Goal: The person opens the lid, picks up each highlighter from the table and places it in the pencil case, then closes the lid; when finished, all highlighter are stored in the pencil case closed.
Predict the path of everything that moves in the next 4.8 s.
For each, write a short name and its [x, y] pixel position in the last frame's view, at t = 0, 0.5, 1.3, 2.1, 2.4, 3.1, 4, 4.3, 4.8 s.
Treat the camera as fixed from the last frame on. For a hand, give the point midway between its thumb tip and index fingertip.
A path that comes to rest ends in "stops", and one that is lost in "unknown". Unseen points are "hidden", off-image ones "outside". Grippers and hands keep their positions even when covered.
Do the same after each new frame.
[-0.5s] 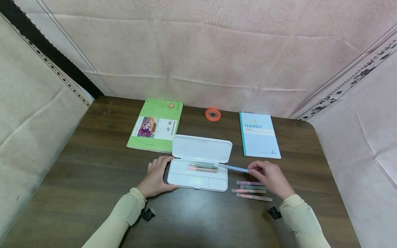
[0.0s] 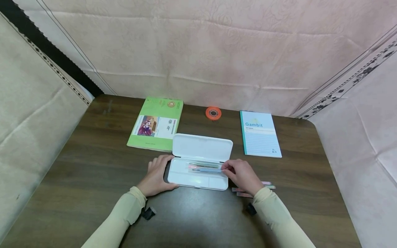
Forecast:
pink-purple highlighter: [266, 183] [266, 183] [266, 183] [266, 183] [256, 181] [249, 173] [205, 166] [202, 165] [202, 166]
right hand: [221, 172] [216, 174] [237, 167] [267, 182] [266, 183] [261, 177] [214, 170] [214, 169] [230, 170]

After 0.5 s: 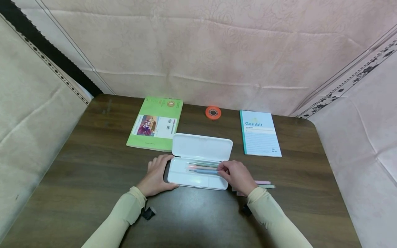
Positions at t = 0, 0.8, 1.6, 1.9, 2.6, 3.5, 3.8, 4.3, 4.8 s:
pink-purple highlighter: [262, 183] [262, 183] [262, 183] [257, 181] [249, 173] [205, 166] [202, 165] stops
right hand: [216, 173] [237, 167] [267, 182] [266, 182] [261, 176] [214, 170] [214, 169] [230, 169] [267, 178]

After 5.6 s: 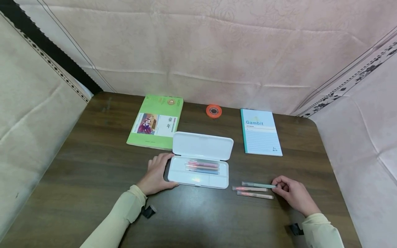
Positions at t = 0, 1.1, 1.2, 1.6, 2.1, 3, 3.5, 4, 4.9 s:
mint green highlighter: [259, 185] [207, 173] [202, 174] [194, 175] [192, 181] stops
peach highlighter: [250, 189] [250, 189] [250, 189] [250, 189] [250, 189] [250, 189] [251, 189] [250, 188] [222, 175]
right hand: [272, 187] [221, 176] [216, 176] [207, 177] [207, 176] [263, 185] [265, 190] [263, 189] [235, 178]

